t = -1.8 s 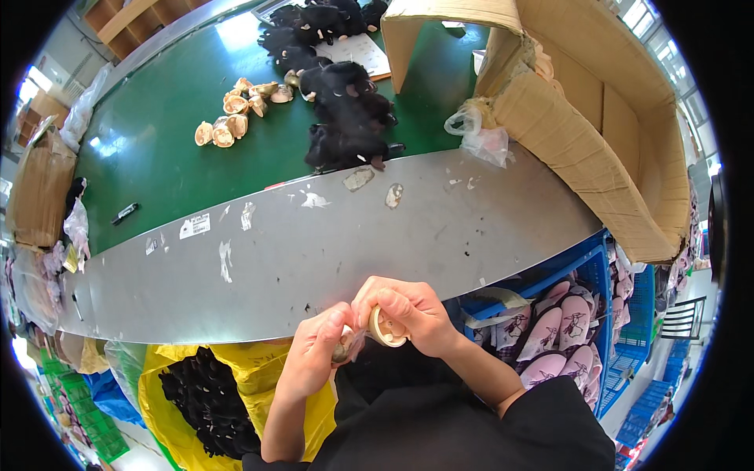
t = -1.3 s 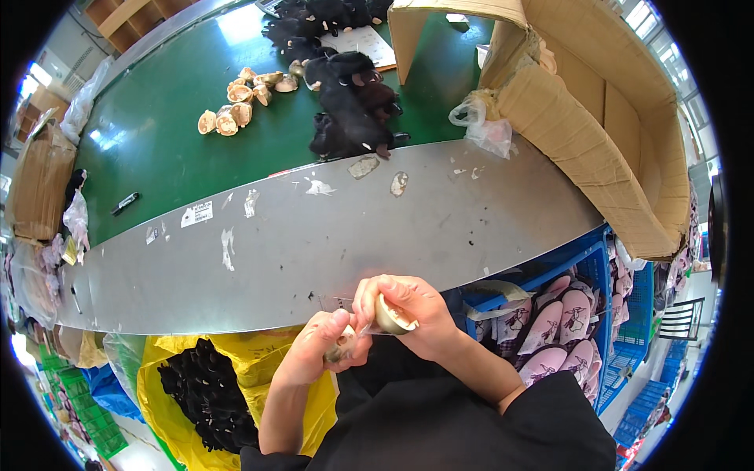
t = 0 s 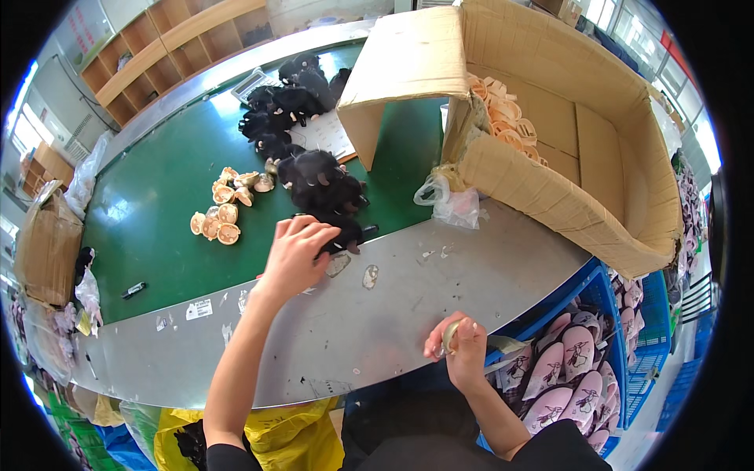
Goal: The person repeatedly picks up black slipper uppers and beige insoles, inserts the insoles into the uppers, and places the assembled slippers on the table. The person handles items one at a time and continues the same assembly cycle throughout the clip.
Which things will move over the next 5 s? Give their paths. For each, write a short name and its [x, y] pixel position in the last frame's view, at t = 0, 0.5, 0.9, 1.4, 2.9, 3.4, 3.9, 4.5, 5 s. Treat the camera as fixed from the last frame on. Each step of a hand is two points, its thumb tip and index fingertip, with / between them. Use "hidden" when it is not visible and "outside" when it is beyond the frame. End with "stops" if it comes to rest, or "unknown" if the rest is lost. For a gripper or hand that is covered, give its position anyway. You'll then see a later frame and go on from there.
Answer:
gold plastic doll face: [450, 338] [435, 351] [357, 380] [366, 394] hidden [375, 386] [362, 399] [355, 399] [352, 390]
black horned plush toy: [329, 233] [304, 355] [314, 390] [317, 418] [330, 436] [301, 410] [308, 414] [319, 410] [325, 399]
left hand: [319, 249]/[328, 229] [290, 317]/[301, 312] [317, 409]/[316, 369] [334, 412]/[323, 392] [320, 434]/[330, 394] [323, 404]/[304, 389] [328, 408]/[317, 392] [337, 404]/[327, 392] [338, 401]/[336, 390]
right hand: [470, 320]/[441, 336] [438, 336]/[418, 335] [329, 386]/[328, 366] [340, 403]/[341, 395] [334, 391]/[340, 386] [365, 381]/[353, 376] [343, 411]/[338, 394] [337, 396]/[343, 380] [334, 416]/[334, 375]

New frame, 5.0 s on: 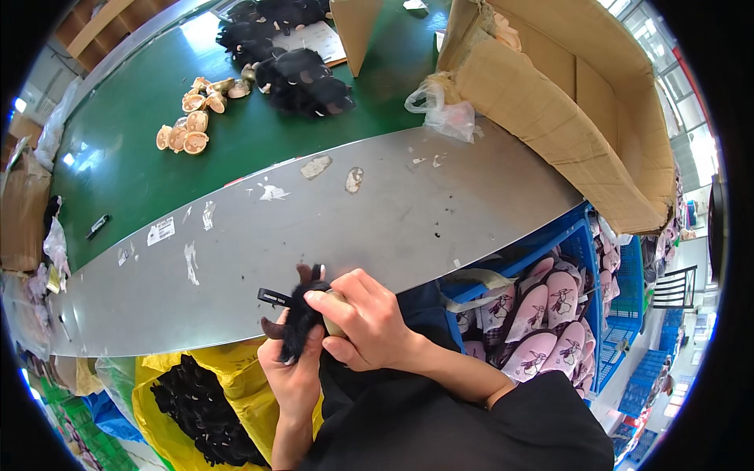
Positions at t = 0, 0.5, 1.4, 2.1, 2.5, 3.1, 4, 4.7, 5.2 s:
gold plastic doll face: [335, 313] [357, 320] [350, 317] [344, 322] [359, 330] [362, 359] [342, 365] [380, 356] [397, 362]
black horned plush toy: [304, 323] [330, 352] [319, 327] [317, 335] [331, 333] [334, 351] [349, 354] [362, 354] [389, 371]
left hand: [317, 329]/[314, 315] [319, 354]/[320, 315] [324, 329]/[323, 309] [331, 335]/[313, 333] [343, 339]/[323, 328] [340, 363]/[329, 349] [361, 371]/[330, 329] [366, 374]/[361, 341] [369, 387]/[366, 357]
right hand: [314, 347]/[313, 293] [331, 344]/[331, 309] [352, 323]/[344, 291] [332, 328]/[330, 288] [369, 339]/[347, 280] [381, 375]/[330, 338] [357, 387]/[361, 354] [391, 364]/[355, 338] [417, 352]/[357, 331]

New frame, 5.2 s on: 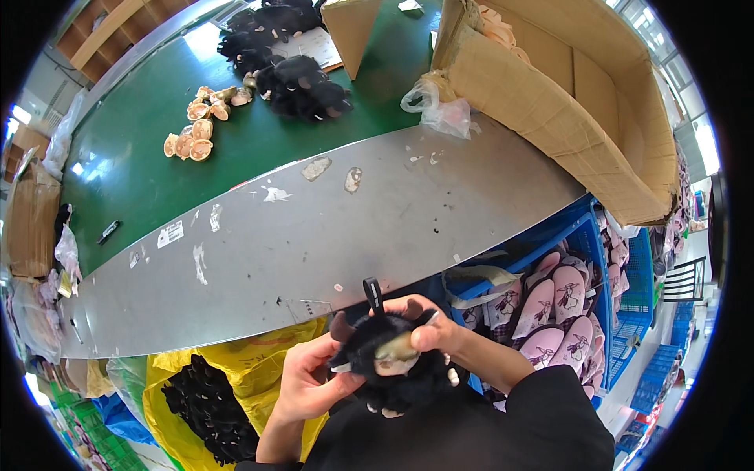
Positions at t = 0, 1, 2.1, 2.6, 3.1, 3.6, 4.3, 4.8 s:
black horned plush toy: [388, 363] [382, 362] [380, 356] [373, 353] [370, 354] [366, 350] [358, 344] [363, 351]
left hand: [369, 379]/[366, 349] [369, 360]/[363, 329] [367, 356]/[353, 341] [376, 359]/[350, 365] [381, 355]/[345, 358] [372, 348]/[344, 356] [353, 346]/[340, 344] [357, 361]/[349, 325]
right hand: [414, 344]/[358, 324] [400, 341]/[356, 314] [389, 382]/[408, 357] [384, 386]/[390, 381] [374, 371]/[377, 354] [382, 365]/[379, 362] [369, 339]/[370, 331] [365, 364]/[371, 343]

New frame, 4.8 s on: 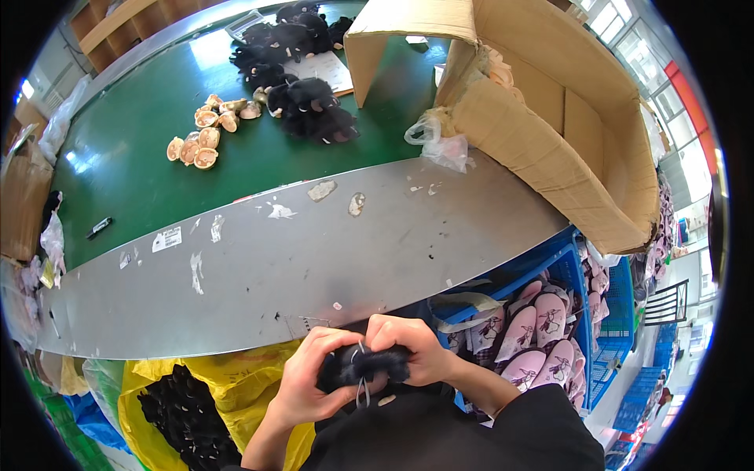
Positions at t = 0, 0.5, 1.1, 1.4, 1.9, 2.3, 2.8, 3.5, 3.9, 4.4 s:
black horned plush toy: [363, 366] [359, 329] [346, 333] [348, 338] [335, 341] [360, 331] [365, 333] [364, 342] [339, 327] [321, 310]
left hand: [355, 377]/[350, 342] [360, 338]/[326, 327] [347, 345]/[318, 322] [338, 354]/[326, 350] [336, 348]/[327, 338] [355, 357]/[342, 317] [359, 351]/[370, 322] [366, 353]/[368, 328] [317, 335]/[318, 317] [309, 330]/[299, 316]
right hand: [365, 379]/[372, 358] [357, 345]/[362, 327] [367, 346]/[369, 334] [358, 346]/[362, 333] [347, 359]/[346, 334] [382, 336]/[370, 317] [377, 332]/[367, 319] [377, 341]/[381, 338] [513, 57]/[509, 63] [482, 85]/[480, 75]

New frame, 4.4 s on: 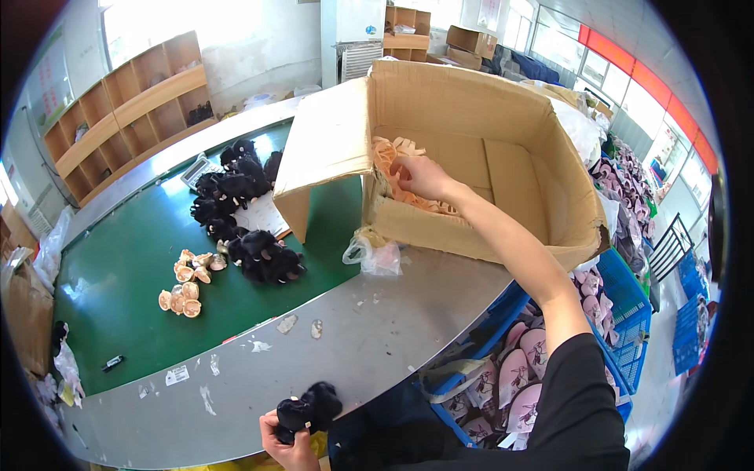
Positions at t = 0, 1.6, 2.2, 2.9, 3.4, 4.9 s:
black horned plush toy: [307, 412] [299, 421] [304, 422] [307, 427] [313, 432] [311, 454]
beige slotted plastic disc: hidden hidden hidden [407, 137] [301, 422] [316, 440]
left hand: [302, 428]/[292, 419] [290, 435]/[278, 426] [296, 433]/[286, 425] [297, 435]/[288, 426] [306, 440]/[294, 428] [339, 444]/[315, 441]
right hand: [400, 184]/[397, 174] [393, 191]/[404, 187] [391, 192]/[398, 183] [402, 158]/[414, 124] [319, 435]/[286, 405] [286, 402]/[308, 424]

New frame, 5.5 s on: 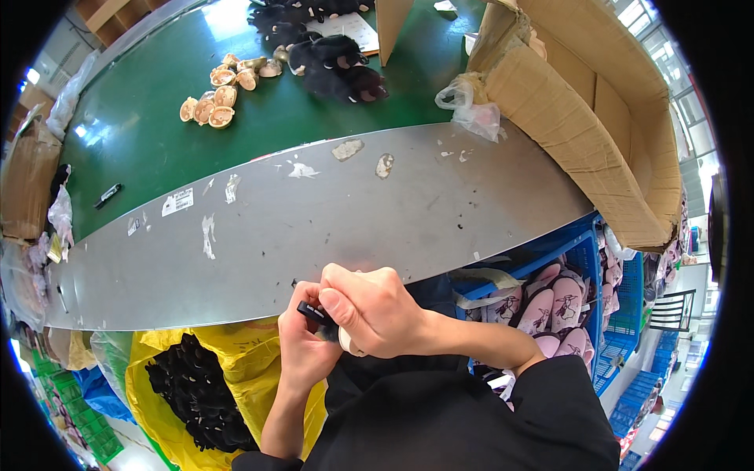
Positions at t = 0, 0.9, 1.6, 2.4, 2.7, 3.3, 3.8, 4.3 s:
gold plastic doll face: [220, 117] [220, 117] [220, 117] [220, 117] [220, 117] [239, 133] [365, 86] [377, 137]
black horned plush toy: [326, 320] [319, 293] [322, 300] [292, 317] [208, 377] [225, 409] hidden hidden
left hand: [351, 315]/[327, 300] [335, 307]/[323, 314] [317, 305]/[311, 316] [253, 315]/[269, 277] [164, 376]/[203, 355] [232, 414]/[228, 414] [217, 400]/[206, 400] [202, 355]/[191, 341]
right hand: [322, 294]/[338, 300] [330, 284]/[326, 278] [353, 245]/[344, 242] [282, 280]/[272, 256] [227, 109]/[224, 98] [236, 134]/[236, 122] [357, 78]/[343, 71] [344, 71]/[356, 66]

